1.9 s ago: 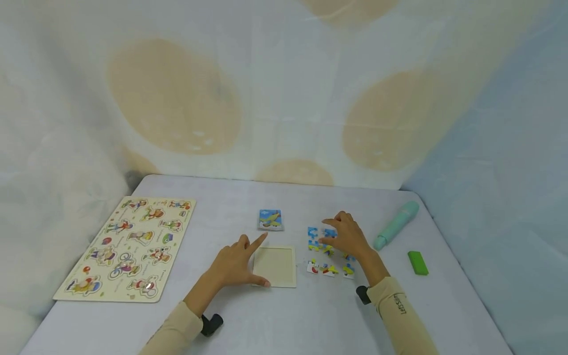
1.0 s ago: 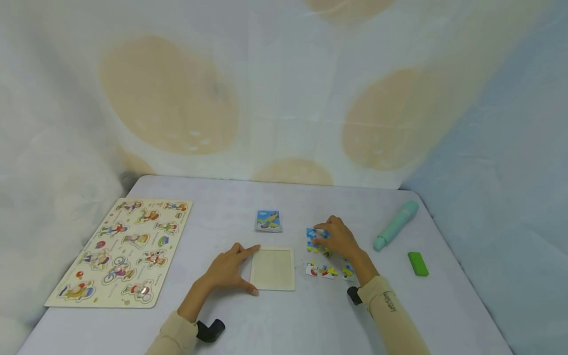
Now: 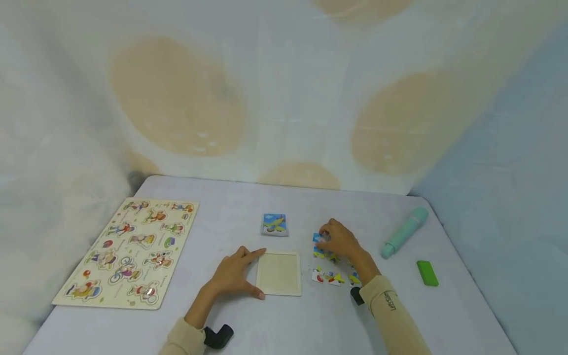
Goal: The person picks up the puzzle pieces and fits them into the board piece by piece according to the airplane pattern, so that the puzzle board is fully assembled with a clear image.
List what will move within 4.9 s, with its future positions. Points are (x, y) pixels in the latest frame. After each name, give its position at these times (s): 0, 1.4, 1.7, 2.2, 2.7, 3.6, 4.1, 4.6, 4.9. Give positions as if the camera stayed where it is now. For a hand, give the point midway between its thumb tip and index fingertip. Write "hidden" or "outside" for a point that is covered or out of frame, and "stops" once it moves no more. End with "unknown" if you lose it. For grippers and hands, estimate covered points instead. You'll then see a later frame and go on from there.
blue corner puzzle piece with cloud: (317, 238) (284, 253) (277, 257) (272, 260) (269, 259) stops
right hand: (319, 240) (285, 256) (278, 259) (274, 261) (270, 272) (275, 262) (303, 248) (332, 240) (338, 241)

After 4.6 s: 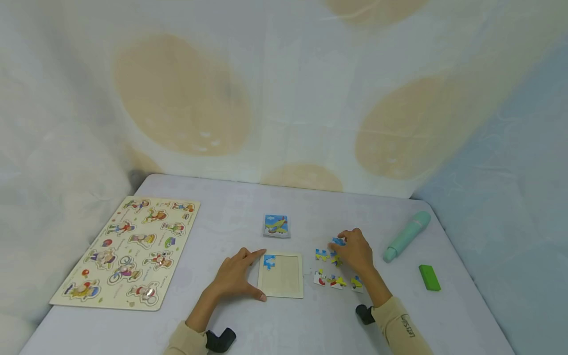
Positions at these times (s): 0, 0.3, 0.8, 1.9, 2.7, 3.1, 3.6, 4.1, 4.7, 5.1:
blue sky edge puzzle piece: (338, 241) (338, 242) (338, 242) (329, 243) (301, 253) (291, 256) (281, 258) stops
right hand: (334, 242) (340, 243) (339, 245) (330, 245) (301, 255) (291, 258) (284, 262) (283, 263) (279, 273) (281, 272)

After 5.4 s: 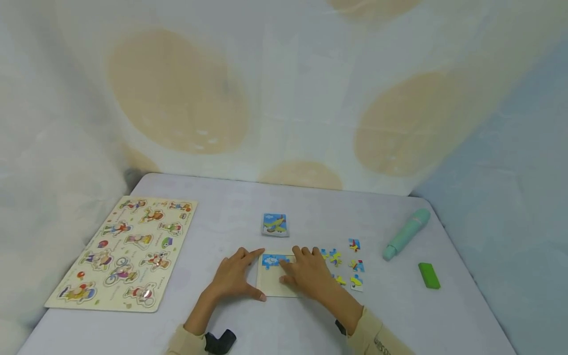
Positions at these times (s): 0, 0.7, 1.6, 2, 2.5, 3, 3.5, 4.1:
right hand: (281, 270) (278, 268) (297, 260) (322, 250) (349, 245) (356, 245) stops

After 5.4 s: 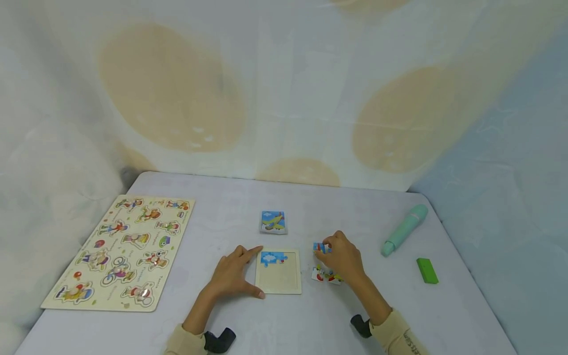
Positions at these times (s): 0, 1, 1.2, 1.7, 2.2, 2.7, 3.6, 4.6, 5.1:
corner puzzle piece with red airplane tail: (324, 248) (294, 257) stops
right hand: (320, 250) (294, 259) (293, 259) (292, 261) (290, 271) (288, 270) (320, 254) stops

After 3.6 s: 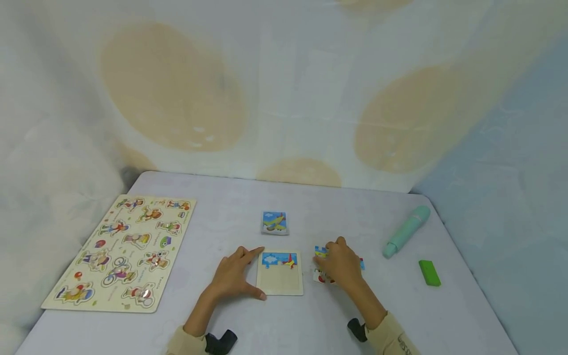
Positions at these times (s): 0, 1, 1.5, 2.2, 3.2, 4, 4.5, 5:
blue and pale yellow edge puzzle piece: (320, 251) (320, 251) (319, 251) (308, 256) (277, 268) (270, 270) stops
right hand: (321, 255) (322, 254) (321, 254) (309, 259) (280, 269) (273, 270) (271, 288) (269, 285)

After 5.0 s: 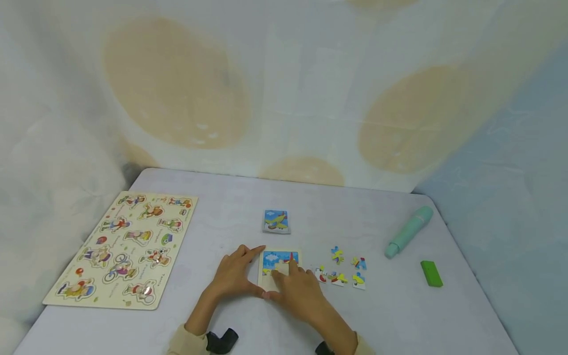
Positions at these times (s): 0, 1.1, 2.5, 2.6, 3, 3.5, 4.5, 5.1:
puzzle piece with yellow airplane body: (337, 254) (337, 252) (337, 251) (335, 252) (320, 256) (297, 263) (282, 269) (280, 269)
right hand: (271, 284) (333, 253) (335, 252) (333, 252) (318, 257) (295, 264) (283, 274) (281, 279)

